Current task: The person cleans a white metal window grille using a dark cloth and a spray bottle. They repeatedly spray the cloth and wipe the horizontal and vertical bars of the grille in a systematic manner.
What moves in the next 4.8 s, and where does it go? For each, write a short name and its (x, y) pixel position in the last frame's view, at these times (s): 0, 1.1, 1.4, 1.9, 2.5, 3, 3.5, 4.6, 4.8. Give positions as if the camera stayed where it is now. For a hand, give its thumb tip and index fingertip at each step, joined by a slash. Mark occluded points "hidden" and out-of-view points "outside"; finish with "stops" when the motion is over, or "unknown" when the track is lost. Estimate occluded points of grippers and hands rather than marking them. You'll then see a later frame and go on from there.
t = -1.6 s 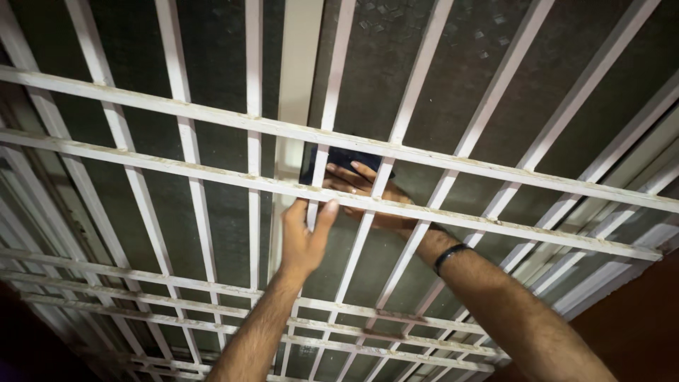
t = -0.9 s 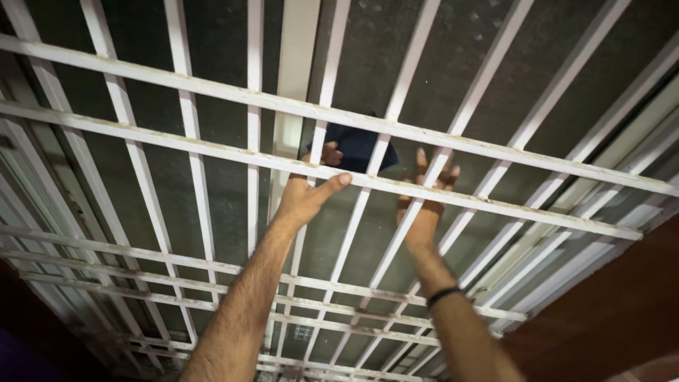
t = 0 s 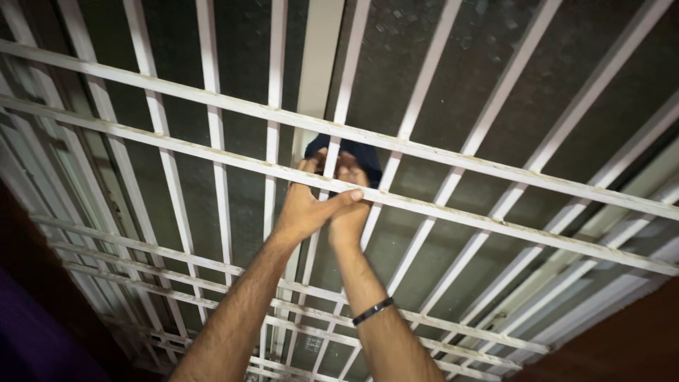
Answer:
dark navy cloth: (344, 159) (342, 127) (333, 171) (336, 120) (352, 128) (347, 142) (363, 161) (347, 342) (353, 367)
left hand: (357, 196)/(326, 151) (321, 160)/(310, 133) (316, 197)/(301, 171) (317, 142)/(300, 112) (328, 209)/(312, 169) (341, 208)/(317, 161) (335, 201)/(322, 165) (315, 334)/(341, 330) (338, 358)/(342, 344)
right hand: (342, 170)/(343, 156) (361, 125)/(341, 116) (346, 165)/(330, 160) (371, 126)/(341, 113) (363, 141)/(356, 133) (352, 151)/(348, 142) (331, 182)/(344, 161) (381, 330)/(367, 311) (386, 352)/(372, 342)

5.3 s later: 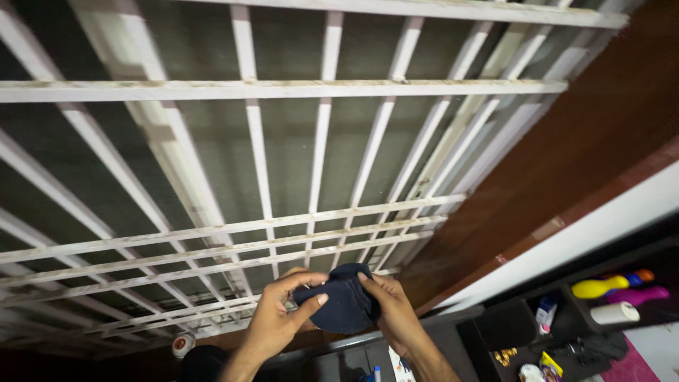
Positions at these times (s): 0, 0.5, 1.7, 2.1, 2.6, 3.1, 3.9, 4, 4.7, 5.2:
dark navy cloth: (339, 300) (396, 288) (374, 303) (365, 324) (369, 340) (369, 340) (403, 324) (404, 325) (405, 314) (399, 308)
blue spray bottle with white trigger head: (371, 377) (371, 377) (371, 377) (371, 377) (371, 377) (383, 379) outside outside outside outside
left hand: (326, 300)/(328, 282) (377, 314)/(388, 300) (366, 293)/(380, 291) (359, 318)/(369, 318) (357, 321)/(372, 330) (356, 319)/(373, 327) (378, 295)/(408, 303) (378, 295)/(411, 303) (368, 282)/(414, 292) (359, 277)/(406, 284)
right hand: (365, 278)/(350, 288) (409, 276)/(402, 266) (407, 276)/(376, 273) (411, 363)/(412, 346) outside/(383, 365) outside/(379, 371) outside outside outside outside

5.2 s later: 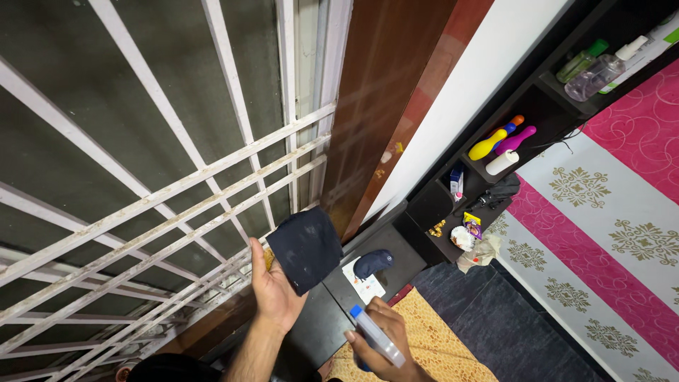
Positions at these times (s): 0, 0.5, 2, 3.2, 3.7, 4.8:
dark navy cloth: (304, 249) (306, 250) (300, 255) (297, 255) (297, 281) (297, 291)
blue spray bottle with white trigger head: (370, 341) (388, 332) (382, 321) (377, 331) (352, 316) (333, 295)
left hand: (250, 239)/(305, 224) (250, 239)/(306, 224) (248, 245)/(301, 229) (242, 246)/(295, 227) (282, 275)/(296, 263) (268, 285)/(293, 277)
right hand: (350, 334)/(360, 335) (367, 322)/(376, 323) (366, 306)/(374, 311) (363, 319)/(367, 316) (343, 328)/(347, 307) (337, 319)/(340, 303)

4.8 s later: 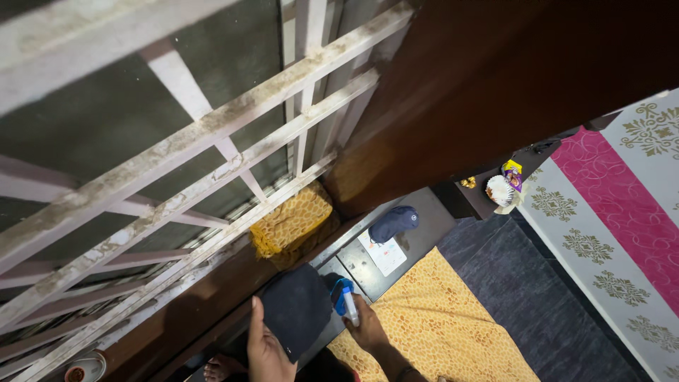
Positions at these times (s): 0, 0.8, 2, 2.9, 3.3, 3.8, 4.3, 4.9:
dark navy cloth: (296, 309) (272, 304) hidden hidden hidden outside outside hidden
left hand: (253, 301)/(289, 286) (226, 254)/(250, 255) unknown
right hand: (344, 319)/(349, 297) (327, 299)/(285, 290) unknown

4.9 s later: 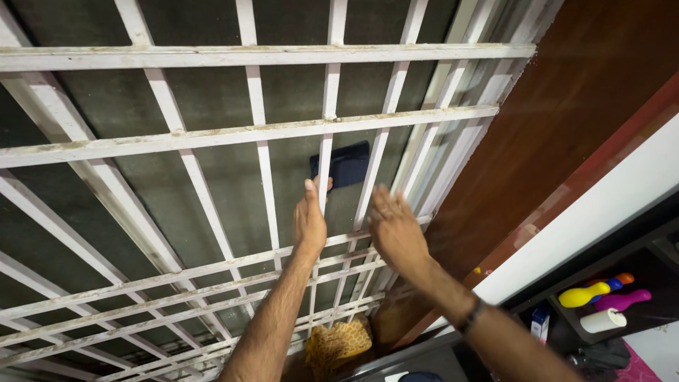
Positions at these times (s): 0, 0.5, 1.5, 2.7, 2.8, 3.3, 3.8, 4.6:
dark navy cloth: (341, 167) (333, 170) (266, 157) (243, 171) (248, 167) (239, 166) (187, 165) (191, 206)
left hand: (305, 183)/(326, 176) (300, 184)/(314, 175) (249, 225)/(264, 209) (225, 180)/(242, 185) (226, 176)/(241, 184) (224, 175)/(236, 188) (208, 220)/(195, 198) (141, 227)/(168, 211)
right hand: (368, 220)/(368, 199) (343, 166)/(325, 168) (310, 121)/(268, 153) (304, 129)/(270, 152) (325, 146)/(295, 161) (256, 183)/(238, 170) (219, 142)/(192, 147) (211, 154)/(177, 190)

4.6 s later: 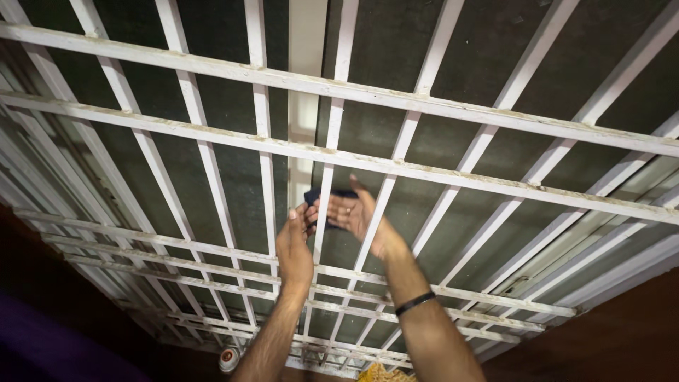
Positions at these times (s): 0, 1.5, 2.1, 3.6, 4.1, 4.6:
dark navy cloth: (329, 208) (310, 189) (299, 183) (298, 188) (315, 192) (325, 185)
left hand: (292, 214)/(307, 205) (306, 205)/(304, 200) (298, 195)/(283, 175) (307, 220)/(305, 190) (311, 214)/(316, 190) (306, 195)/(325, 186)
right hand: (359, 170)/(320, 191) (353, 162)/(318, 176) (343, 143)/(295, 158) (374, 147)/(315, 169) (384, 155)/(327, 171) (394, 152)/(343, 167)

